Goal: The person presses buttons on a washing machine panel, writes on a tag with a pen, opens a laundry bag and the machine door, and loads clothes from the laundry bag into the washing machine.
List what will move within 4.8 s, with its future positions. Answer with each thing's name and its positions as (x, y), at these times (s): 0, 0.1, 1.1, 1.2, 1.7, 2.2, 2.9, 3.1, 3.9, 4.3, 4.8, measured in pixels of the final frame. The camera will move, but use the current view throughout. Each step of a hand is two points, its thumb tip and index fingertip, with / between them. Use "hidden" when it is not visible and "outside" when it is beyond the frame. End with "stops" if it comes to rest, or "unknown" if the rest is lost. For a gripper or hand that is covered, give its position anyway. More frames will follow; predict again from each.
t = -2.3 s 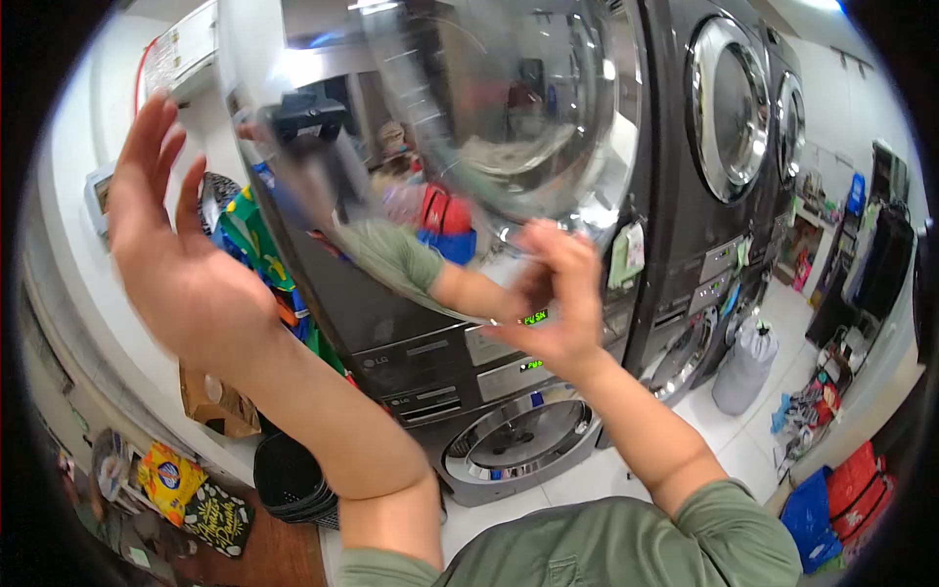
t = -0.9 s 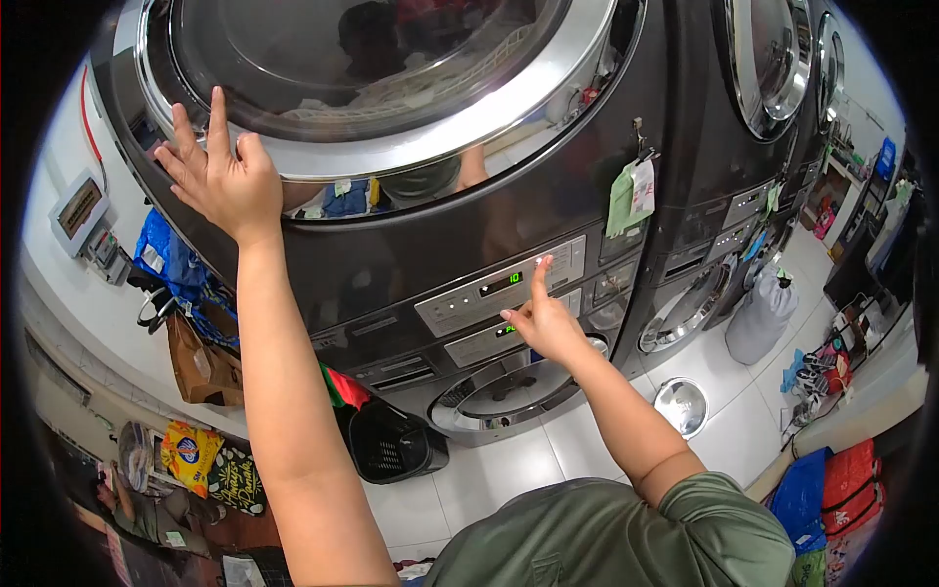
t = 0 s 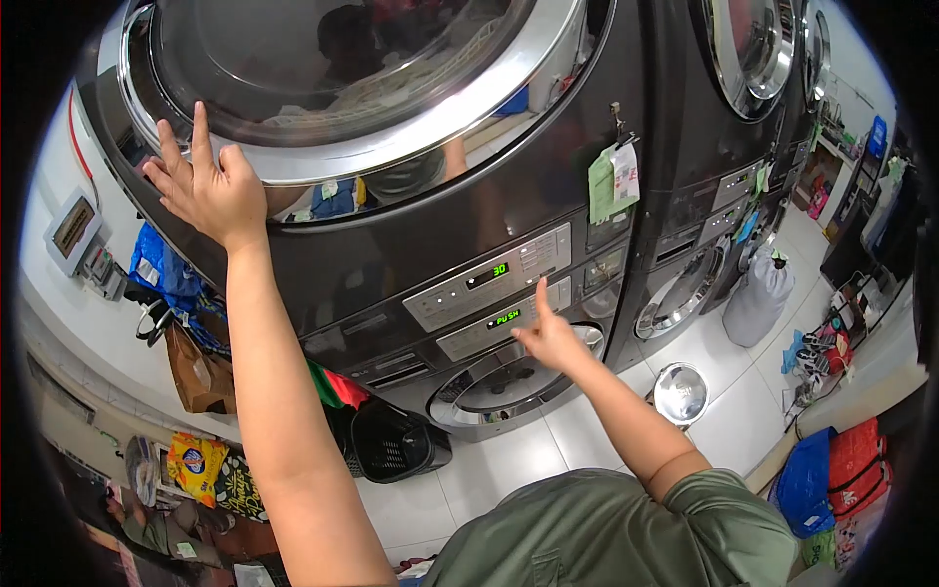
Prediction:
left hand: (223, 146)/(207, 100) (223, 146)/(207, 99) (542, 414)/(542, 404) (573, 458)/(576, 452) (655, 428)/(649, 425) (719, 365)/(715, 370) (751, 427)/(747, 430) (773, 431)/(768, 433) (784, 439)/(776, 441) (757, 399)/(749, 399) (732, 398)/(728, 399)
right hand: (519, 331)/(554, 276) (507, 337)/(547, 285) (706, 573)/(706, 576) (714, 560)/(715, 562) (751, 483)/(752, 478) (823, 459)/(821, 462) (842, 353)/(840, 354) (849, 334)/(849, 336) (826, 316)/(824, 316) (820, 338)/(817, 335) (828, 355)/(825, 353)

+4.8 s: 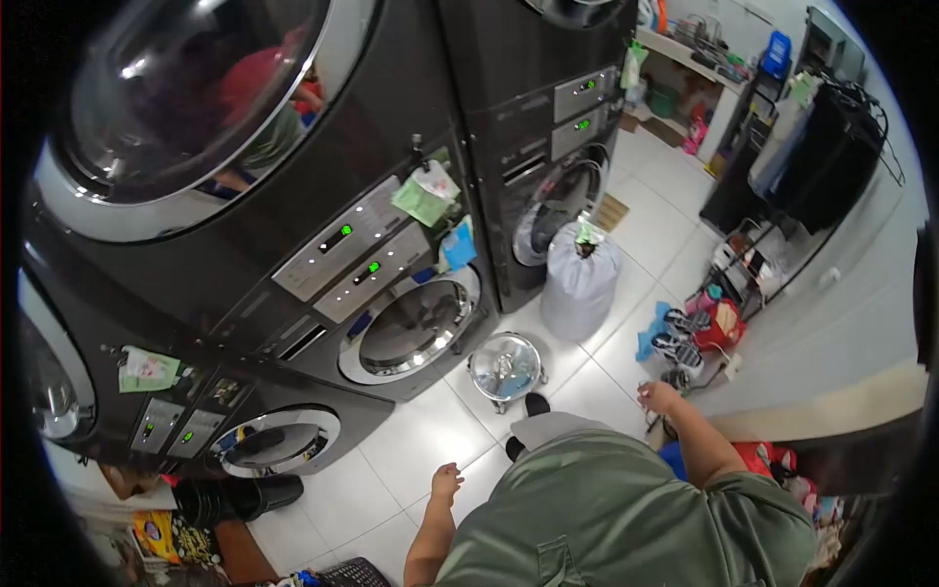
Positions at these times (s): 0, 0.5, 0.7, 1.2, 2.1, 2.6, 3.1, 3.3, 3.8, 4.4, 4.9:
round steel rolling stool: (505, 365) (505, 365) (505, 365) (505, 365) (550, 389) hidden hidden hidden hidden hidden hidden
green and white paper tag with black clip: (588, 232) (588, 232) (588, 232) (588, 232) (588, 232) (588, 232) (595, 230) (595, 232) (596, 226) (632, 251) (630, 307)
left hand: (455, 469)/(457, 466) (473, 458)/(474, 456) (480, 447)/(479, 445) (611, 360)/(613, 366) (533, 377)/(521, 373) (577, 377)/(569, 373) (586, 266)/(581, 265) (586, 248)/(586, 241) (600, 229)/(599, 228) (641, 265)/(632, 244) (647, 296)/(646, 292)
right hand: (638, 402)/(638, 393) (668, 462)/(672, 464) (668, 428)/(672, 424) (684, 325)/(681, 327) (605, 291)/(606, 289) (604, 293)/(604, 291) (587, 243)/(587, 239) (592, 244)/(594, 238) (607, 228)/(607, 226) (640, 269)/(642, 258) (652, 410)/(656, 415)

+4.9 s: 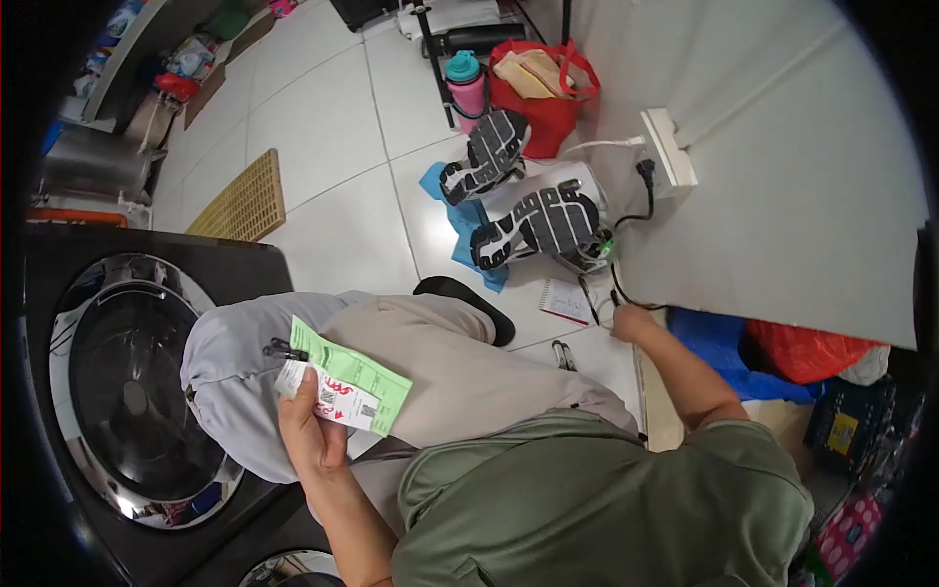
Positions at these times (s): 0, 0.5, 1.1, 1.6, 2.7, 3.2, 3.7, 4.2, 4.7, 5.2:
green and white paper tag with black clip: (342, 386) (359, 372) (374, 373) (371, 383) (373, 383) (375, 381) (365, 368) (161, 304) hidden hidden
black pen: (615, 299) (575, 302) (315, 325) (320, 326) (323, 325) (323, 317) (309, 301) (90, 266) hidden hidden
left hand: (306, 373)/(306, 350) (317, 383)/(310, 363) (292, 384)/(309, 366) (286, 386)/(303, 373) (287, 385)/(305, 373) (287, 385)/(304, 375) (283, 385)/(304, 371) (191, 409)/(147, 394) (245, 371)/(201, 356) (247, 372)/(202, 359)
right hand: (606, 330)/(617, 325) (586, 320)/(591, 312) (268, 372)/(295, 367) (271, 363)/(306, 364) (279, 359)/(313, 363) (279, 357)/(314, 361) (262, 333)/(282, 344) (79, 340)/(84, 315) unknown

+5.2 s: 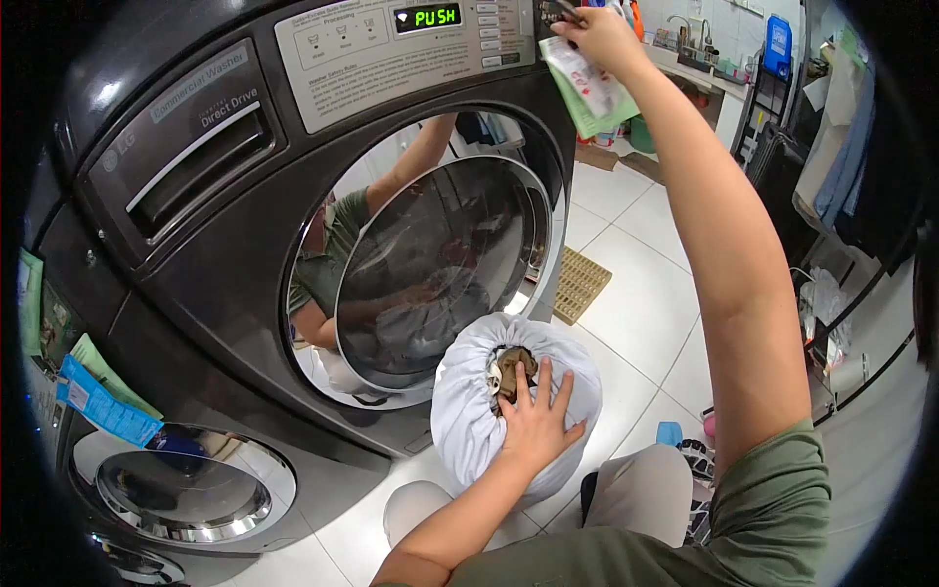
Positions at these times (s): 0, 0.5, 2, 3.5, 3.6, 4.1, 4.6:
light grey drawstring laundry bag: (509, 404) (509, 404) (510, 440) (491, 423) stops
green and white paper tag with black clip: (588, 82) (549, 89) stops
black pen: (569, 12) (575, 353) hidden (556, 396) (555, 394) (545, 389) (544, 387)
left hand: (578, 426)/(570, 375) (586, 440)/(577, 395) (553, 477)/(538, 478) (537, 371)/(558, 382) (537, 371)/(558, 381) (528, 364)/(546, 370) (528, 361)/(546, 367)
right hand: (553, 27)/(564, 27) (557, 366)/(572, 356) (574, 460)/(570, 429) (819, 352)/(833, 352) (815, 347)/(835, 347) (831, 344)/(831, 327) (829, 345)/(825, 326)

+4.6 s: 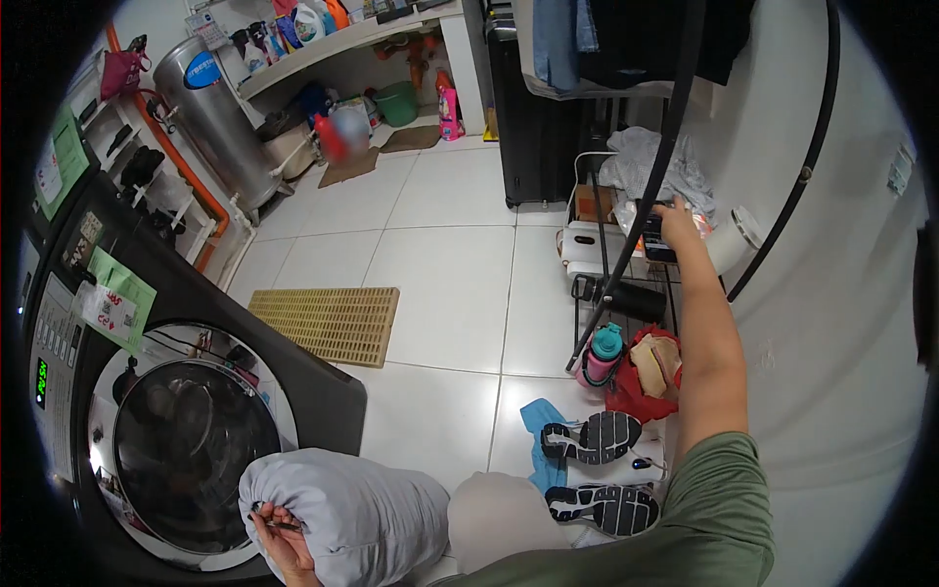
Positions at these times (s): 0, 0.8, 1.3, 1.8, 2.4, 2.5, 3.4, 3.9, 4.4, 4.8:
black pen: (277, 522) (325, 555) (295, 567) (276, 552) (300, 575) (311, 571) (281, 538) (283, 536) (278, 549) (288, 565)
left hand: (250, 512)/(268, 507) (302, 580)/(276, 558) outside outside (291, 570)/(281, 559) (293, 567)/(284, 558) (284, 553)/(286, 551) (279, 551)/(278, 545) (260, 551)/(256, 543) (271, 545)/(268, 539)
right hand: (671, 224)/(652, 203) (338, 561)/(312, 557) (306, 572)/(290, 563) (281, 569)/(278, 552) (310, 577)/(289, 577) (319, 574)/(297, 571) (288, 547)/(282, 537) (287, 546)/(283, 537) (286, 553)/(275, 543) (294, 553)/(280, 548)

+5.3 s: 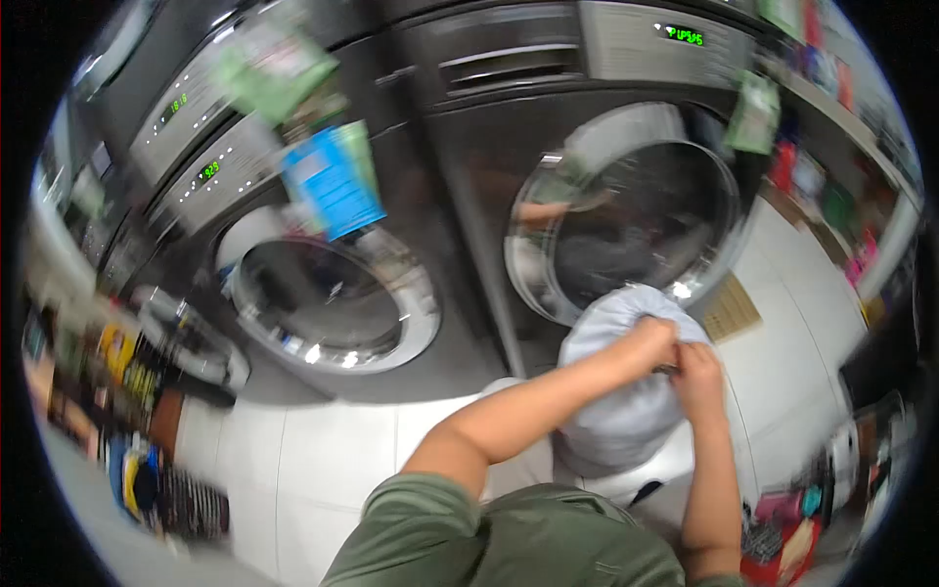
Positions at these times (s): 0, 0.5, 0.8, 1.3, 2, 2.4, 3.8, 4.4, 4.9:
light grey drawstring laundry bag: (628, 379) (602, 394) (625, 387) (641, 385) (645, 383) (646, 384) (654, 380) (653, 384) (656, 376)
black pen: (668, 368) (665, 367) (668, 371) (667, 369) (685, 352) (667, 353) (716, 342) (693, 355) (813, 373)
left hand: (673, 357)/(665, 346) (667, 346)/(665, 338) (672, 353)/(675, 340) (671, 343)/(668, 338) (672, 332)/(667, 333) (672, 334)/(668, 335) (687, 336)/(688, 326) (677, 333)/(678, 332) (672, 414)/(657, 397)
right hand: (678, 369)/(678, 353) (678, 352)/(680, 340) (683, 363)/(684, 347) (683, 356)/(690, 346) (684, 358)/(689, 348) (683, 361)/(689, 352) (695, 345)/(698, 342) (687, 362)/(693, 354) (776, 362)/(780, 338)

